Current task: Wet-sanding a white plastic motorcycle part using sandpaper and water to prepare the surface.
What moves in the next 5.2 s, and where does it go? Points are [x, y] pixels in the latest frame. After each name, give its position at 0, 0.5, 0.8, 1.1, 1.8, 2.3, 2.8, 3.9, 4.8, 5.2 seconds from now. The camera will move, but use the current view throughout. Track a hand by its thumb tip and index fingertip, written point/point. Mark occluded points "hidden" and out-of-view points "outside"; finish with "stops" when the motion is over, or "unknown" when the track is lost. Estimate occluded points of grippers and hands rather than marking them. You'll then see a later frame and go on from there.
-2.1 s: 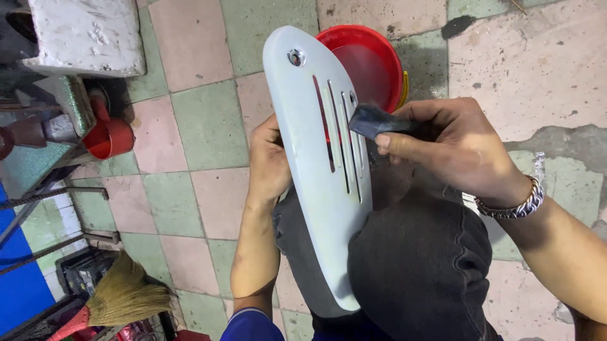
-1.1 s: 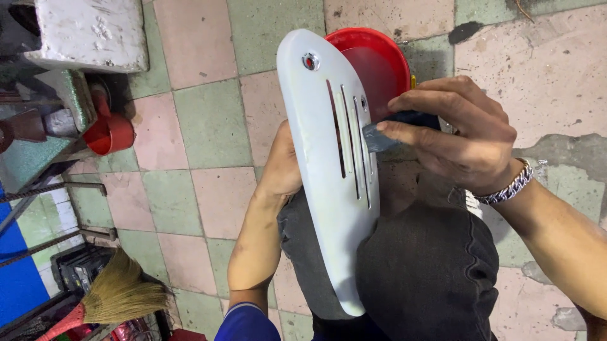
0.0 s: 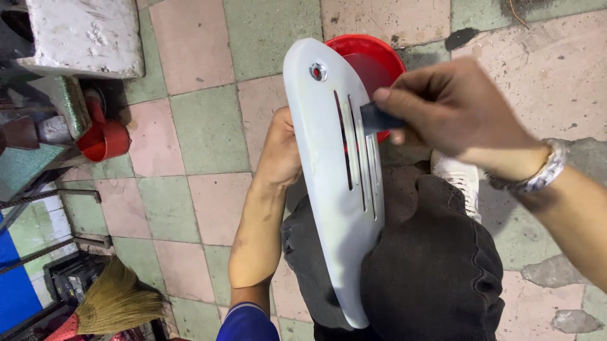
white slotted plastic motorcycle cover: [337, 175] [342, 174] [344, 173] [341, 177] [336, 175] [338, 176] [341, 171] [346, 178] stops
dark folded sandpaper strip: [381, 117] [387, 111] [387, 112] [386, 113] [377, 114] [377, 114] [386, 112] [395, 178] [401, 132] [401, 150]
left hand: [336, 126]/[340, 113] [333, 131]/[338, 134] [337, 127]/[339, 136] [335, 134]/[343, 131] [331, 139]/[337, 135] [329, 144]/[337, 138] [337, 136]/[342, 128] [342, 154]/[347, 140] [348, 111]/[355, 97] [348, 119]/[355, 104]
right hand: [380, 96]/[372, 111] [377, 86]/[375, 105] [380, 86]/[374, 107] [374, 89]/[367, 104] [365, 85]/[367, 113] [361, 88]/[356, 111] [381, 79]/[371, 96] [396, 153]/[410, 181] [407, 128]/[410, 150] [412, 152]/[411, 165]

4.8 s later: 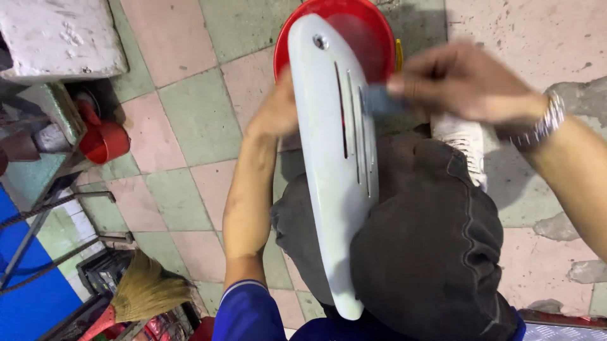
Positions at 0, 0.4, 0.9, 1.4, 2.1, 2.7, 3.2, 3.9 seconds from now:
white slotted plastic motorcycle cover: [336, 156] [333, 157] [332, 164] [326, 165] [326, 163] [327, 163] [329, 161] [323, 165]
dark folded sandpaper strip: [383, 99] [385, 118] [380, 104] [407, 70] [357, 95] [340, 85] [346, 79] [340, 82]
left hand: [324, 84]/[330, 66] [324, 92]/[330, 74] [326, 87]/[333, 67] [326, 117]/[331, 96] [314, 115]/[327, 112] [305, 112]/[318, 110] [314, 108]/[327, 106] [317, 98]/[321, 96]
right hand: [389, 94]/[395, 117] [396, 120]/[398, 134] [389, 101]/[405, 122] [423, 48]/[420, 55] [348, 71]/[361, 94] [323, 62]/[361, 89] [334, 54]/[359, 85] [331, 58]/[345, 78]

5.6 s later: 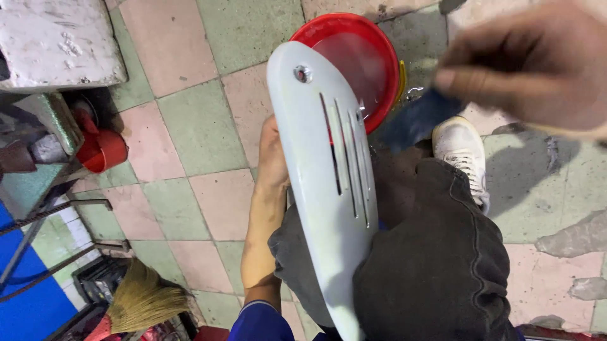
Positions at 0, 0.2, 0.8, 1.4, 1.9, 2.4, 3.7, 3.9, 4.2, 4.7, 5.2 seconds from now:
dark folded sandpaper strip: [422, 118] [399, 159] [384, 176] [383, 171] [376, 180] [380, 158] [383, 176] [386, 171] [383, 175] [387, 179] [377, 176]
right hand: [437, 86]/[440, 97] [418, 137]/[409, 141] [385, 163]/[381, 173] [390, 159]/[386, 170] [382, 173]/[379, 181] [384, 145]/[376, 147] [393, 187]/[397, 199] [398, 179]/[401, 190] [390, 187]/[406, 200] [393, 191]/[393, 204] [381, 191]/[401, 202]

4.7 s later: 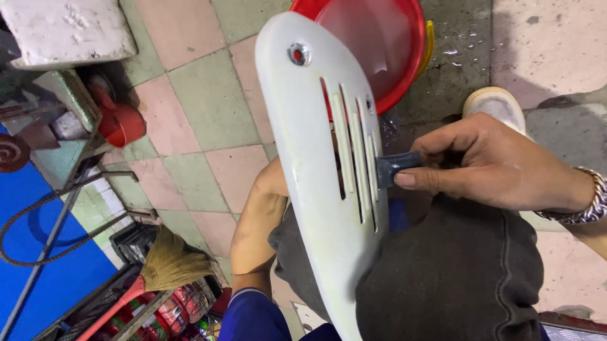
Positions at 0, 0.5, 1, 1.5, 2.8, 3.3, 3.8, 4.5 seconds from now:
white slotted plastic motorcycle cover: hidden hidden hidden hidden hidden [329, 188] [295, 126] [378, 72]
dark folded sandpaper strip: [396, 168] [385, 163] [377, 151] [382, 138] [416, 173] [487, 97] [548, 72] hidden
right hand: [402, 181]/[402, 195] [388, 181]/[412, 194] [377, 168]/[424, 176] [380, 157]/[418, 168] [421, 182]/[442, 204] [499, 107]/[503, 116] [567, 71]/[528, 96] [422, 85]/[444, 66]

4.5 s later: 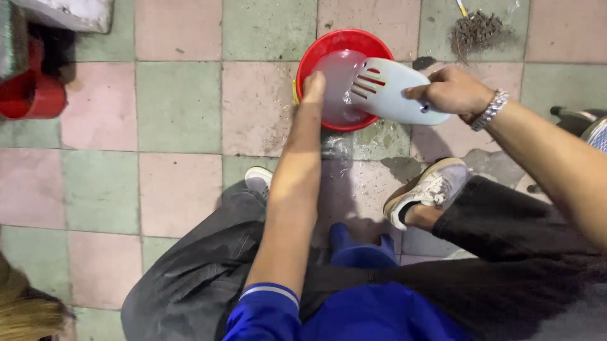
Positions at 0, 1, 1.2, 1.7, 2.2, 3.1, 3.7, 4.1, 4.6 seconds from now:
white slotted plastic motorcycle cover: [375, 87] [359, 89] [354, 98] [357, 91] [351, 97] [358, 76] [374, 68] [377, 68] [342, 71]
dark folded sandpaper strip: hidden hidden [392, 103] hidden hidden [379, 104] [389, 99] [391, 99] [383, 92]
left hand: [320, 73]/[324, 80] [347, 66]/[355, 63] [379, 78]/[383, 88] [334, 77]/[334, 79] [349, 100]/[344, 107] [358, 127]/[320, 63] [371, 117]/[331, 53] [371, 125]/[332, 58] [343, 101]/[321, 56]
right hand: [405, 96]/[412, 95] [394, 88]/[394, 98] [381, 92]/[379, 98] [376, 113]/[378, 119] [347, 113]/[351, 116] [386, 105]/[378, 96] [392, 94]/[388, 91] [395, 93]/[390, 91] [394, 94]/[396, 82]

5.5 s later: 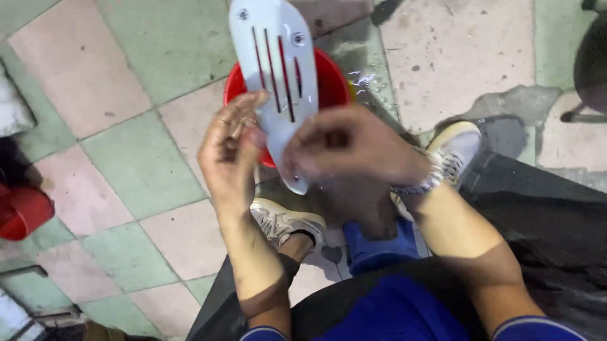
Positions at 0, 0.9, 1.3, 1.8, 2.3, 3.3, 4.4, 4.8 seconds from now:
small blue plastic bin: hidden hidden hidden outside [490, 70] [472, 85] [490, 79] [490, 79]
grey sandpaper piece: hidden hidden hidden hidden hidden hidden [239, 192] [191, 188]
left hand: [272, 128]/[239, 94] outside outside [568, 15]/[554, 5] [495, 68]/[519, 49] [456, 99]/[528, 60] [222, 193]/[228, 188] [197, 189]/[166, 170]
right hand: [313, 154]/[303, 131] outside outside outside [507, 117]/[500, 110] [482, 132]/[483, 123] [335, 62]/[348, 41] unknown

